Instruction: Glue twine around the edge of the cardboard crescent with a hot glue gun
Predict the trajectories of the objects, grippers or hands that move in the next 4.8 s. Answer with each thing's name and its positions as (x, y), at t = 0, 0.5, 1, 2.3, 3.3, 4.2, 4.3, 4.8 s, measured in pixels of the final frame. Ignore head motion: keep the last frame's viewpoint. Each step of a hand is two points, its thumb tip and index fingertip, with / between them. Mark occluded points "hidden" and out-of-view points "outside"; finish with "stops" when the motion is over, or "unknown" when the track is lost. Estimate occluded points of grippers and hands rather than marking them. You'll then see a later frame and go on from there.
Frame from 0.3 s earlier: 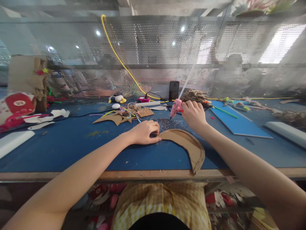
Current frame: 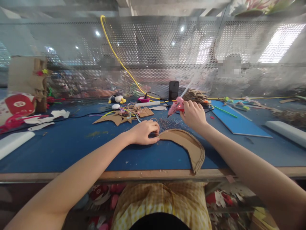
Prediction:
pink hot glue gun: (177, 105) (178, 105) (168, 116) stops
left hand: (159, 139)/(156, 137) (158, 133)/(155, 133) (155, 132)/(156, 132) stops
right hand: (182, 110)/(183, 106) (181, 112)/(182, 110) (173, 119)/(173, 117) (172, 118)/(171, 117) (173, 117)/(172, 116) (174, 115)/(172, 114) stops

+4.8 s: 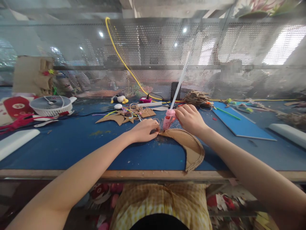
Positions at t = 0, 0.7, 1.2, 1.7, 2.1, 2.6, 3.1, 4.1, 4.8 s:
pink hot glue gun: (170, 118) (173, 117) (172, 118) (172, 118) (172, 117) (180, 110) (182, 116) (191, 119) (191, 119)
length of jute twine: (158, 124) (158, 124) (158, 123) (158, 123) (158, 124) (158, 126) (158, 128) (159, 130) (159, 131)
right hand: (176, 116)/(173, 113) (177, 117)/(177, 114) (176, 117)/(175, 115) (177, 116)/(174, 115) (178, 117)/(173, 112) (185, 116)/(185, 108) (184, 118)/(186, 113) (170, 132)/(168, 135) (166, 134)/(161, 133)

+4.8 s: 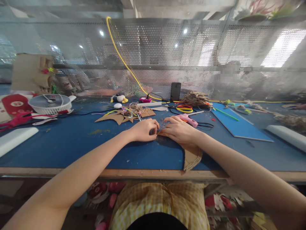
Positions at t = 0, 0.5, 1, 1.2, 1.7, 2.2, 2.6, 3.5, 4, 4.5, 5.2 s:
cardboard crescent: (190, 147) (190, 146) (189, 145) (189, 144) (189, 146) (191, 147) (194, 145) (168, 100) (163, 98) (149, 100) (138, 101)
length of jute twine: (158, 130) (158, 130) (157, 131) (157, 130) (159, 132) (159, 133) (159, 136) (157, 131) (157, 131) (157, 130) (155, 123)
left hand: (155, 135)/(154, 136) (154, 135)/(153, 136) (154, 134)/(153, 135) (155, 131)/(155, 133) (160, 135)/(158, 133) (161, 129)/(159, 134) (161, 130)/(159, 133) (162, 122)/(161, 122) (164, 124)/(162, 120) (164, 126)/(163, 121) (155, 116)/(153, 113)
right hand: (165, 134)/(160, 133) (166, 135)/(158, 134) (166, 132)/(161, 129) (167, 125)/(168, 124) (165, 137)/(168, 130) (169, 138)/(169, 129) (169, 135)/(163, 126) (168, 120)/(170, 127) (165, 125)/(163, 126) (164, 125)/(161, 123) (183, 113)/(182, 116)

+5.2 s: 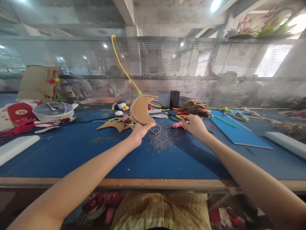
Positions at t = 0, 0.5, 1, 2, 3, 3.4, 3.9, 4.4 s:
cardboard crescent: (140, 109) (134, 109) (133, 108) (125, 106) (130, 105) (131, 105) (129, 105) (131, 110)
scissors with yellow and red handles: (181, 115) (181, 115) (180, 110) (180, 132) (180, 132) (181, 132) (182, 130) (193, 118)
length of jute twine: (156, 130) (150, 128) (149, 126) (152, 127) (151, 128) (152, 128) (150, 135) (150, 135)
left hand: (156, 123)/(154, 121) (154, 121)/(151, 119) (153, 121)/(151, 119) (150, 116)/(147, 119) (154, 119)/(152, 118) (154, 119)/(152, 118) (154, 118)/(151, 117) (151, 121)/(147, 119)
right hand: (183, 120)/(182, 122) (179, 113)/(181, 115) (177, 111)/(178, 110) (174, 136)/(185, 137) (174, 136)/(184, 141) (175, 135)/(187, 137) (179, 132)/(189, 135) (189, 120)/(195, 121)

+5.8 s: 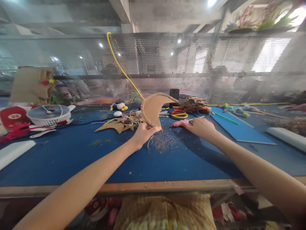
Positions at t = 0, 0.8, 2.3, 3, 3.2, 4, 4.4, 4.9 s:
cardboard crescent: (152, 107) (149, 110) (162, 113) (161, 112) (158, 111) (156, 107) (170, 110) (171, 141)
pink hot glue gun: (182, 123) (179, 117) (189, 124) stops
left hand: (161, 128)/(161, 127) (156, 124)/(155, 123) (162, 132)/(164, 131) (164, 128)/(165, 132) (161, 125)/(164, 128) (158, 123)/(162, 124) (164, 131)/(167, 134) (151, 124)/(158, 127)
right hand: (183, 123)/(191, 126) (188, 116)/(183, 113) (171, 132)/(168, 132) (178, 122)/(176, 126) (176, 124)/(176, 126) (180, 122)/(176, 120) (187, 112)/(185, 114) (181, 123)/(176, 123)

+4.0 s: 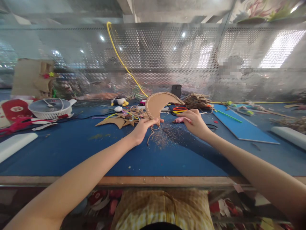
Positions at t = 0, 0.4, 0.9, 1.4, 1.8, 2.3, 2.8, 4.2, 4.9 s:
cardboard crescent: (157, 102) (170, 106) (171, 138) (164, 151) (163, 154) stops
length of jute twine: (152, 132) (152, 132) (152, 132) (152, 132) (154, 130) (162, 129) (164, 123) (165, 129) (158, 124)
left hand: (158, 119)/(162, 120) (164, 127)/(167, 131) (151, 120)/(158, 123) (152, 128)/(154, 130) (152, 127)/(151, 129) (159, 124)/(160, 125) (159, 125)/(159, 125) (163, 130)/(163, 131) (149, 121)/(149, 123)
right hand: (181, 118)/(177, 116) (188, 108)/(186, 111) (181, 120)/(177, 119) (174, 133)/(170, 130) (173, 132)/(170, 134) (170, 135)/(162, 130) (174, 129)/(168, 115) (174, 131)/(165, 129) (176, 124)/(175, 123)

